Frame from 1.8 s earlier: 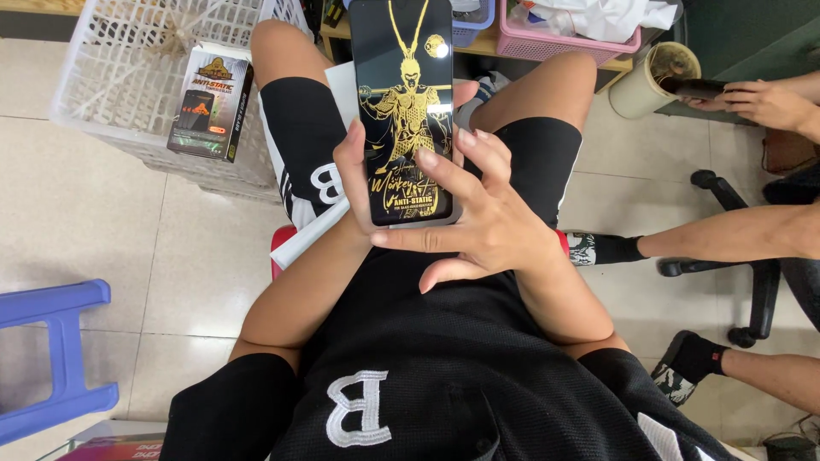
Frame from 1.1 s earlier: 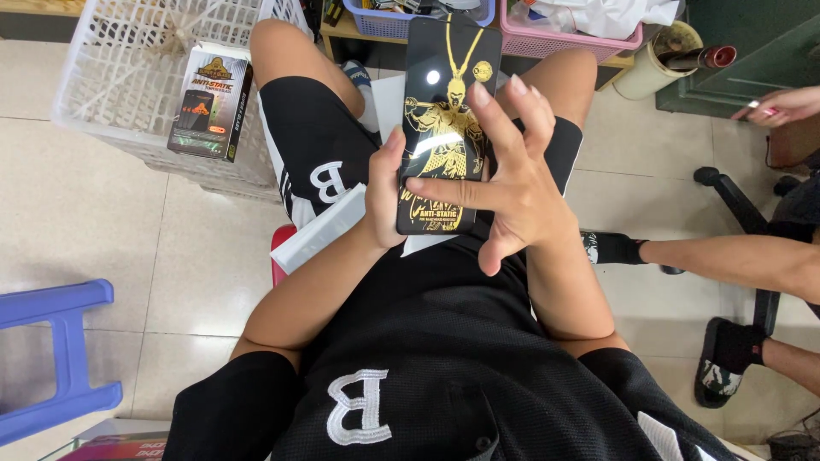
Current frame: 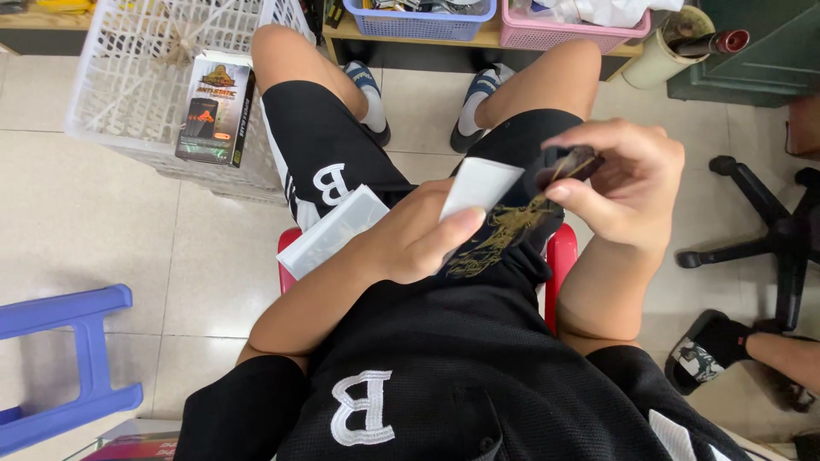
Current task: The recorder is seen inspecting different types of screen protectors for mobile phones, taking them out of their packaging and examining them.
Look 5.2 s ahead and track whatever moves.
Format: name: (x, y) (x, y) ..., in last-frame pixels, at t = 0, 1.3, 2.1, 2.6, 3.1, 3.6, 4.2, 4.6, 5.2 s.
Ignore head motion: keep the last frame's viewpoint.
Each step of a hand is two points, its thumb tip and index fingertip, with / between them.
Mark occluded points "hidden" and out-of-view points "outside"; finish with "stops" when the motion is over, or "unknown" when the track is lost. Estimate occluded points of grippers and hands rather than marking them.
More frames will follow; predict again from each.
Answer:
black screen protector with gold warrior print: (515, 218) (581, 187) hidden hidden hidden hidden hidden hidden hidden
white paper sleeve: (477, 190) (476, 198) (437, 180) (447, 201) (476, 165) (559, 174) (518, 134) (487, 130) hidden
anti-static screen protector box: (214, 109) (214, 109) (214, 109) (212, 117) (201, 58) (368, 80) (387, 101) (416, 114) (362, 61)
left hand: (475, 211)/(497, 205) (474, 204)/(476, 175) (442, 188)/(442, 161) (225, 102)/(171, 65) (243, 91)/(148, 14) (389, 106)/(328, 16) (411, 124)/(375, 38) (430, 147)/(410, 51) (382, 123)/outside
right hand: (552, 180)/(565, 138) (614, 191)/(677, 169) (471, 195)/(474, 163) (480, 199)/(490, 187) (521, 162)/(541, 154) (624, 221)/(667, 211) (595, 170)/(629, 166) (502, 160)/(526, 111) (441, 162)/(436, 116)

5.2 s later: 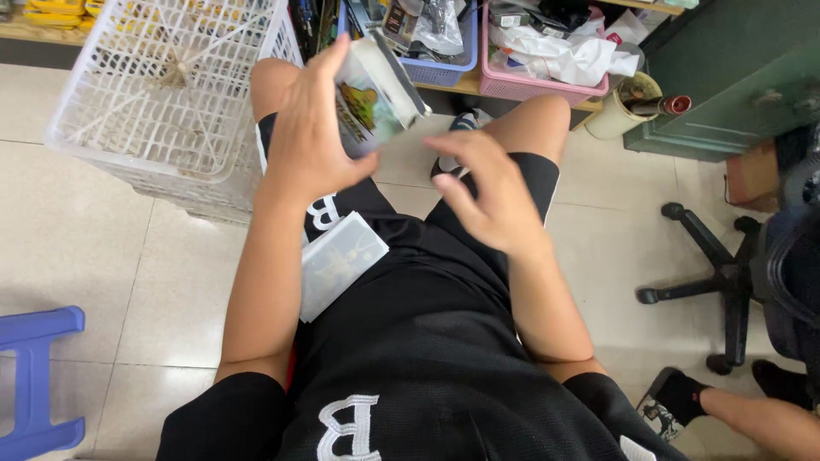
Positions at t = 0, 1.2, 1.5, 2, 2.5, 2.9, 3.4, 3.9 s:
anti-static screen protector box: (372, 96) (204, 134) stops
black screen protector with gold warrior print: hidden hidden hidden hidden hidden (524, 244) (645, 256) (480, 250)
white paper sleeve: (340, 262) (399, 224) (462, 259) (458, 260) (455, 272) (460, 259) (427, 182) (464, 214)
left hand: (380, 152)/(344, 44) (350, 138)/(393, 94) (457, 289)/(494, 214) (448, 273)/(468, 235) (443, 289)/(465, 246) (447, 278)/(457, 246) (436, 214)/(458, 198) (451, 253)/(497, 223)
right hand: (436, 188)/(431, 147) (441, 182)/(450, 157) (488, 238)/(524, 232) (501, 240)/(504, 231) (498, 263)/(508, 248) (543, 237)/(551, 226) (764, 242)/(747, 222) (539, 192)/(541, 192)

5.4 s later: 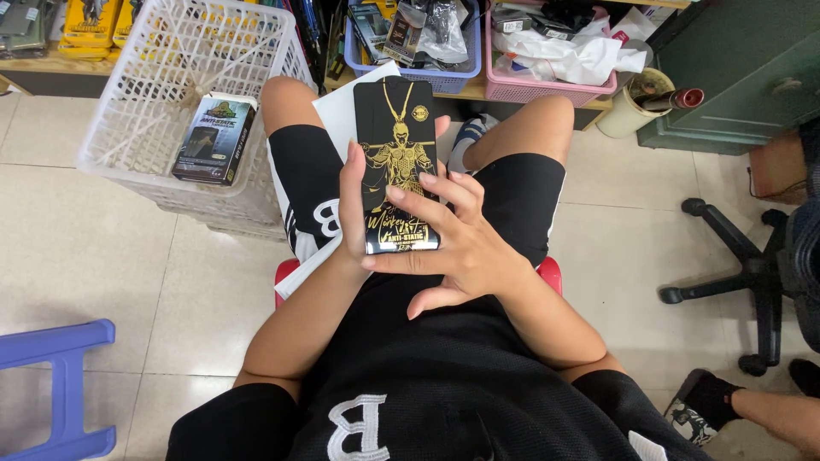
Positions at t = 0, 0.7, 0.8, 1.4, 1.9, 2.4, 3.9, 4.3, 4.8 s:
black screen protector with gold warrior print: (397, 164) (401, 160) (407, 163) (442, 202) (460, 220) (469, 222) (299, 250) hidden hidden
white paper sleeve: (338, 113) (343, 112) (348, 113) (406, 137) (444, 162) (465, 190) (210, 380) (230, 377) (276, 340)
left hand: (348, 138)/(434, 122) (353, 144)/(410, 139) (357, 145)/(417, 141) (405, 167)/(467, 192) (439, 195)/(480, 229) (440, 199)/(443, 189) (203, 392)/(190, 376) (193, 418)/(177, 402) (233, 392)/(223, 374)
right hand: (404, 321)/(377, 265) (427, 312)/(383, 251) (430, 309)/(385, 249) (501, 233)/(436, 170) (574, 173)/(504, 116) (498, 201)/(507, 183) (329, 237)/(331, 245) (290, 319)/(280, 308) (339, 293)/(324, 283)

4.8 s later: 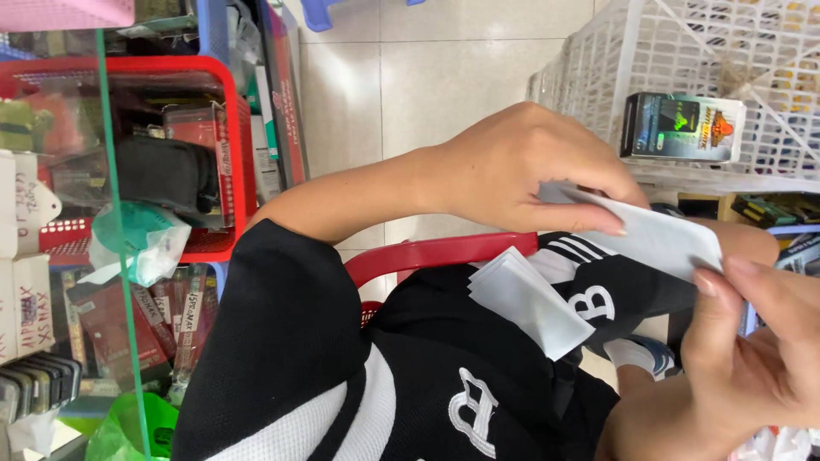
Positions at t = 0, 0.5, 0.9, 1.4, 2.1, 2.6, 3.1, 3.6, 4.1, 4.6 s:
anti-static screen protector box: (682, 128) (682, 128) (682, 128) (682, 128) outside outside outside outside outside outside
white paper sleeve: (647, 236) outside outside outside outside outside outside (689, 458) outside outside
white paper sleeve: (530, 302) (530, 302) (530, 302) (530, 302) (530, 302) (530, 302) (530, 302) (530, 302) (530, 302) (551, 289)
left hand: (607, 227)/(634, 211) outside outside outside (766, 107)/outside (776, 99)/outside outside (730, 388)/outside (676, 384)/outside (664, 407)/outside
right hand: (696, 284)/(724, 274) outside outside outside outside outside outside outside outside outside

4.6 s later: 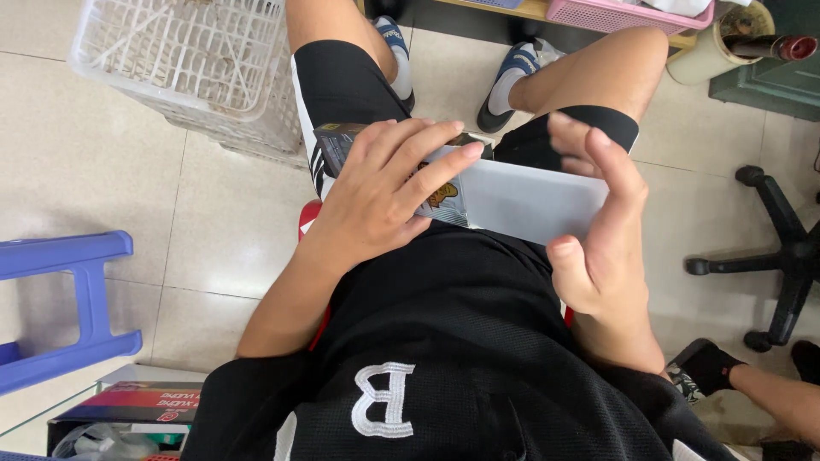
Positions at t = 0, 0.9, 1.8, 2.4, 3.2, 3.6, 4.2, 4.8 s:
anti-static screen protector box: (416, 177) (226, 53) (186, 73) stops
black screen protector with gold gorilla print: hidden hidden hidden hidden hidden (644, 171) (536, 205) (463, 117)
white paper sleeve: (374, 233) (370, 214) (471, 225) (496, 228) (478, 223) (431, 171) (501, 171) (520, 78)
left hand: (433, 208)/(471, 142) (258, 71)/outside (449, 295)/(539, 210) (475, 288)/(535, 217) (481, 277)/(528, 206) (432, 221)/(459, 181) (493, 203)/(559, 219) (399, 99)/(505, 100)
right hand: (567, 221)/(614, 135) (400, 202)/(409, 163) (543, 206)/(578, 194) (538, 251)/(568, 240) (531, 224)/(557, 204) (732, 168)/(736, 154) (619, 132)/(619, 121) (435, 295)/(415, 246)

